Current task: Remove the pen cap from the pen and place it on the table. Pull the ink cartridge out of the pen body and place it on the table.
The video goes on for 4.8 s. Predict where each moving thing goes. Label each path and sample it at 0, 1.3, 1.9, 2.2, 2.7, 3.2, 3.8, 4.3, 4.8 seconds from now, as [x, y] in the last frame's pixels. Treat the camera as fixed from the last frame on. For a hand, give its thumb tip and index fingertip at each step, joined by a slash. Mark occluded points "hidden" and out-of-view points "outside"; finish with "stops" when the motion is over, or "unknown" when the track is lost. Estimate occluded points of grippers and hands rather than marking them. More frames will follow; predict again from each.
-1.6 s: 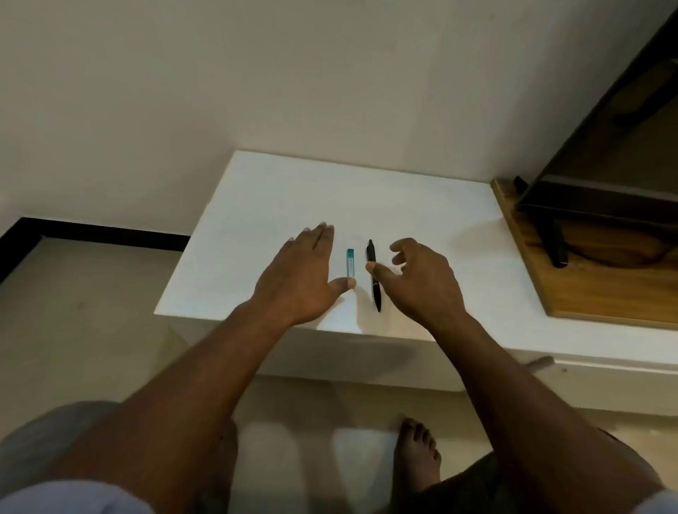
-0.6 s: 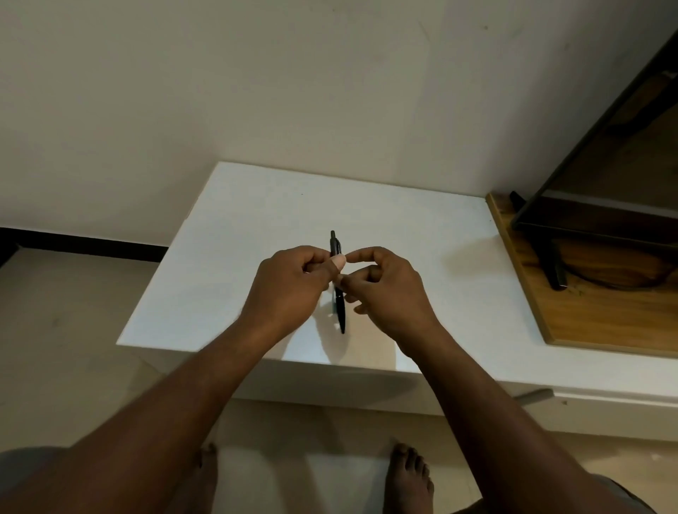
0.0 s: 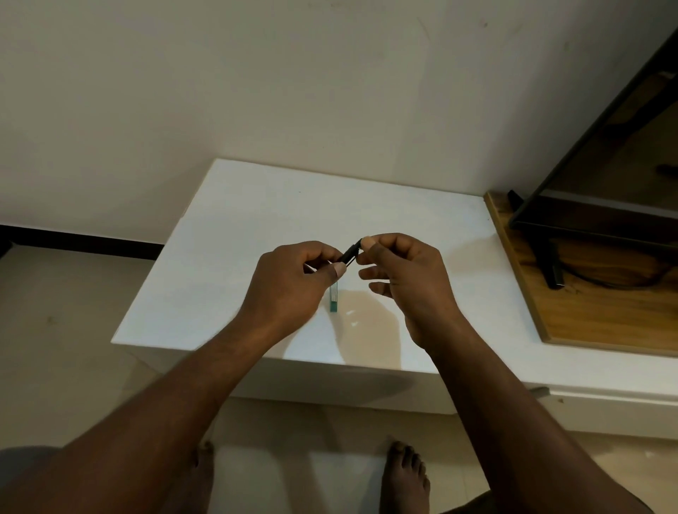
black mechanical pencil: [334, 269] [322, 270] [325, 274] [328, 277] [330, 281] [326, 284] [325, 283] [321, 290] [330, 295]
small black pencil cap: [361, 242] hidden [408, 278] stops
tiny pencil eraser plug: hidden [348, 244] [352, 249] [354, 255] [359, 261] hidden hidden [390, 282] hidden
left hand: [337, 260]/[344, 259] [325, 259]/[330, 259] [328, 263]/[334, 264] [330, 267]/[333, 265] [335, 271]/[338, 267] [333, 275]/[336, 274] [333, 273]/[333, 273] [334, 270]/[331, 272] [333, 262]/[326, 271]
right hand: [370, 239]/[363, 246] [414, 272]/[414, 277] [405, 232]/[404, 244] [373, 243]/[371, 252] [366, 256]/[364, 262] [395, 240]/[389, 244] [400, 273]/[395, 274] [404, 244]/[409, 252] [321, 304]/[326, 296]

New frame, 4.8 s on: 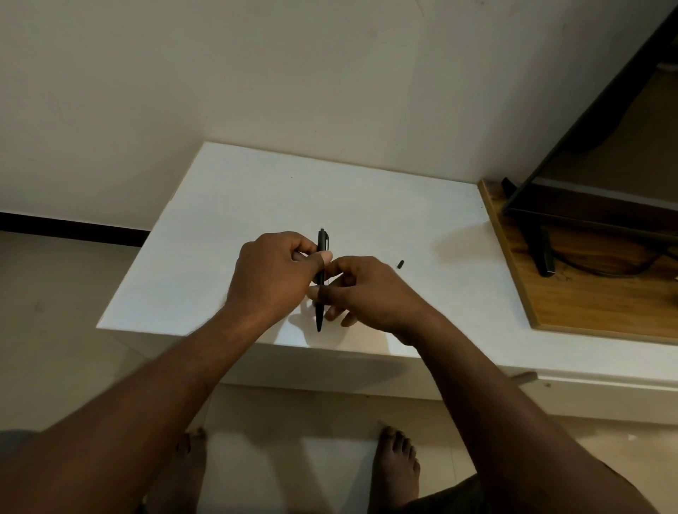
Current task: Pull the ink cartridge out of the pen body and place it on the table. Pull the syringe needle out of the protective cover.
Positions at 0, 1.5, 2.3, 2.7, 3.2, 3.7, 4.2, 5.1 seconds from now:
black mechanical pencil: [321, 280] [358, 287] stops
translucent teal lead case: hidden [306, 282] [329, 271] [316, 251] [312, 264] [314, 265] [321, 262] [307, 236]
small teal case cap: hidden [312, 271] [342, 261] [330, 254] [315, 246] stops
left hand: [324, 247]/[317, 256] [304, 278]/[295, 276] [337, 266]/[336, 271] [316, 250]/[313, 260] [315, 265]/[308, 277] [319, 265]/[313, 272] [320, 263]/[321, 253] [289, 227]/[282, 218]
right hand: [312, 289]/[317, 282] [354, 267]/[378, 278] [348, 247]/[347, 251] [354, 255]/[354, 256] [345, 261]/[349, 261] [341, 258]/[346, 264] [346, 246]/[341, 249] [349, 250]/[330, 246]

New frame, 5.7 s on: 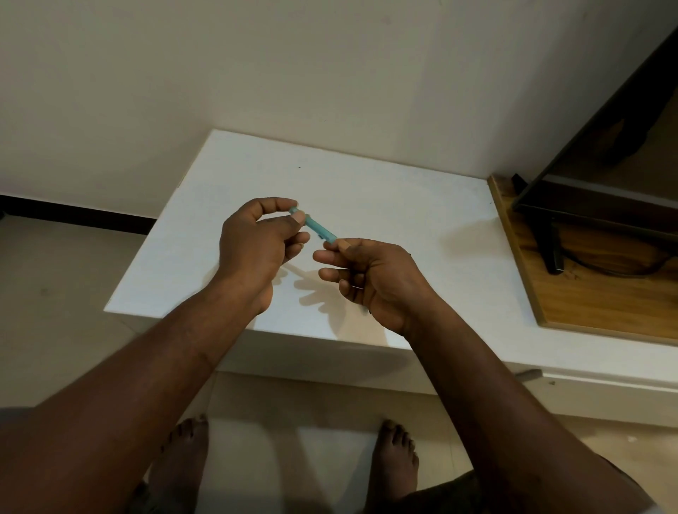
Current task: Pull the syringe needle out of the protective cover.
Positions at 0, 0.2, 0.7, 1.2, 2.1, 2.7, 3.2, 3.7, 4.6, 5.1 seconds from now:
translucent teal lead case: [314, 225] [311, 221] [312, 221] [310, 225] [308, 227] [311, 229] [312, 231] [312, 231] [319, 247] [327, 248]
thin needle-like pencil lead: hidden hidden hidden hidden [336, 239] [339, 235] [341, 233] [344, 231] [360, 221] [351, 232]
left hand: [297, 213]/[290, 199] [296, 212]/[292, 193] [296, 210]/[292, 188] [295, 215]/[293, 194] [289, 221]/[289, 216] [294, 226]/[297, 224] [296, 227]/[298, 226] [296, 230]/[300, 229] [323, 234]/[330, 243] [324, 224]/[333, 245]
right hand: [347, 250]/[326, 247] [348, 250]/[327, 246] [347, 250]/[327, 245] [339, 251]/[327, 245] [344, 246]/[347, 235] [352, 231]/[352, 234] [357, 233]/[352, 225] [360, 230]/[360, 218] [384, 221]/[380, 212] [374, 229]/[371, 221]

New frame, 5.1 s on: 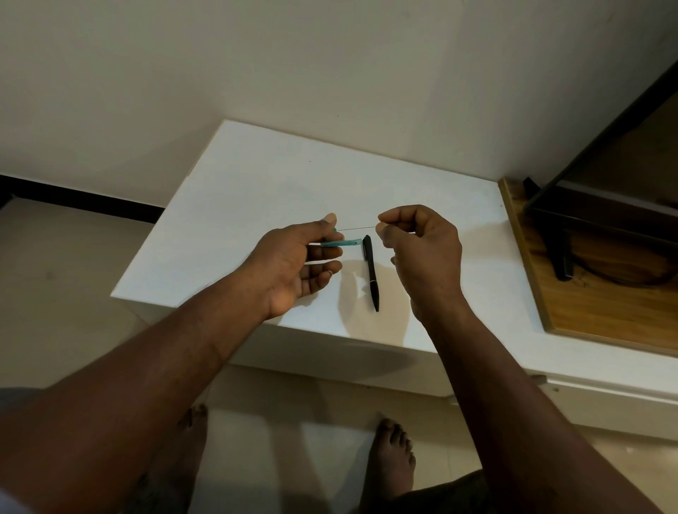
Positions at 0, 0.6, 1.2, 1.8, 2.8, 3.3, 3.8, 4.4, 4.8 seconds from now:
translucent teal lead case: [337, 243] [333, 243] [298, 226] [296, 214] [313, 220] [315, 222] [320, 222] [324, 223] [325, 224]
small teal case cap: [331, 230] [331, 230] [331, 230] hidden [345, 218] [340, 222] [345, 223] stops
thin needle-like pencil lead: [361, 228] [353, 229] [308, 208] [302, 197] [317, 205] [318, 205] [323, 207] [328, 211] [329, 211]
left hand: [335, 218]/[343, 240] [331, 227]/[338, 240] [283, 210]/[293, 219] [278, 198]/[287, 207] [289, 201]/[297, 210] [290, 199]/[297, 207] [292, 198]/[300, 208] [299, 202]/[308, 211] [300, 202]/[309, 212]
right hand: [384, 227]/[382, 218] [376, 228]/[375, 218] [337, 250]/[336, 230] [339, 256]/[327, 246] [353, 218]/[348, 215] [350, 224]/[345, 221] [354, 223]/[351, 223] stops

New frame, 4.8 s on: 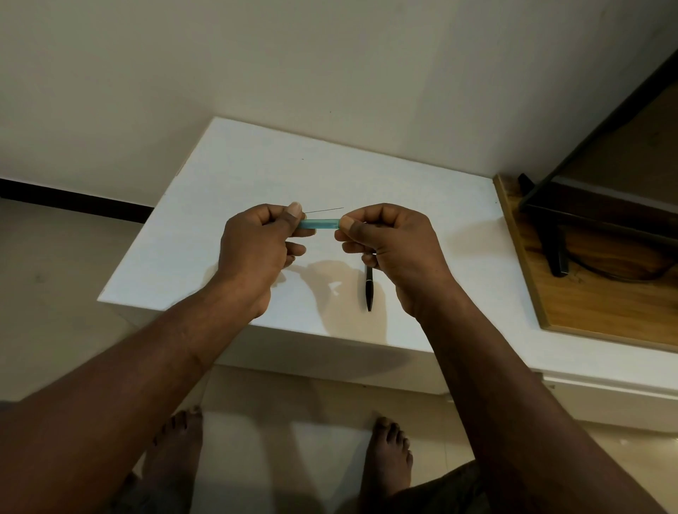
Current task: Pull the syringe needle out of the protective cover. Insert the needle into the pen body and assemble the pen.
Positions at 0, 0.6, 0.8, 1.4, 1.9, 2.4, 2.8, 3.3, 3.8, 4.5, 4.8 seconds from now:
black mechanical pencil: [369, 274] [369, 274] [369, 274] [369, 274] [369, 274] [369, 274] [369, 274] [369, 274] [372, 274] [336, 244] [336, 242]
translucent teal lead case: [318, 224] [333, 224] [333, 225] [332, 227] [373, 250] [319, 249] [313, 261] hidden hidden hidden hidden
small teal case cap: [340, 224] [355, 220] [353, 221] [353, 224] [391, 242] [330, 238] [325, 251] hidden hidden hidden hidden
thin needle-like pencil lead: [322, 210] [333, 210] [332, 210] [350, 208] [365, 202] [367, 206] [362, 216] [374, 214] [391, 213] [391, 202] [390, 205]
left hand: [292, 202]/[301, 211] [311, 213]/[321, 224] [310, 212]/[321, 224] [310, 213]/[320, 223] [354, 254]/[359, 253] [316, 256]/[309, 254] [312, 267]/[294, 267] [361, 255]/[344, 256] [375, 272]/[356, 273] [331, 247]/[325, 246] [331, 245]/[325, 244]
right hand: [349, 221]/[346, 223] [358, 196]/[347, 215] [353, 199]/[345, 214] [373, 200]/[367, 205] [385, 199]/[381, 204] [386, 201]/[383, 208] [377, 208]/[379, 213] [392, 206]/[392, 213] [409, 206]/[410, 213] [413, 196]/[407, 205] [411, 199]/[407, 209]

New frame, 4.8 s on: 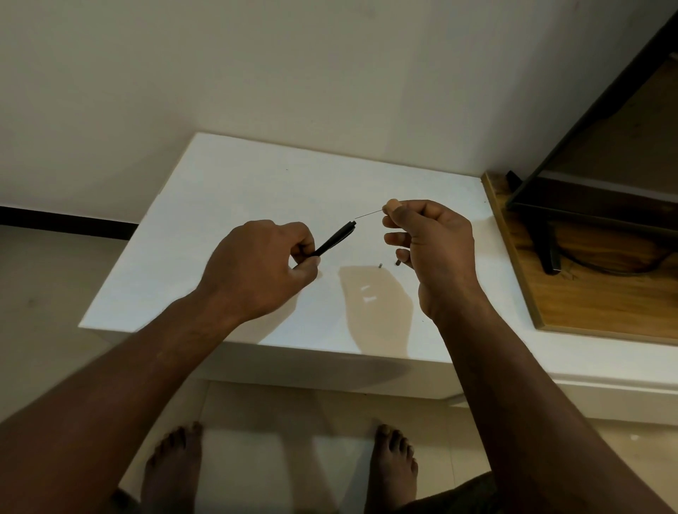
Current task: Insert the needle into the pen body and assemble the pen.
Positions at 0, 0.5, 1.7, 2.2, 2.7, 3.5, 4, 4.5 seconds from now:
black mechanical pencil: [318, 253] [316, 250] [337, 252] [338, 245] [349, 240] stops
left hand: [314, 256]/[307, 256] [314, 252]/[307, 251] [335, 256]/[328, 257] [333, 250]/[333, 250] [335, 239]/[331, 245] stops
right hand: [392, 206]/[388, 215] [392, 207]/[387, 216] [369, 210]/[364, 213] [354, 222]/[353, 203] [357, 219]/[363, 193] [356, 222]/[363, 195] [352, 222]/[357, 198] [350, 224]/[353, 201]

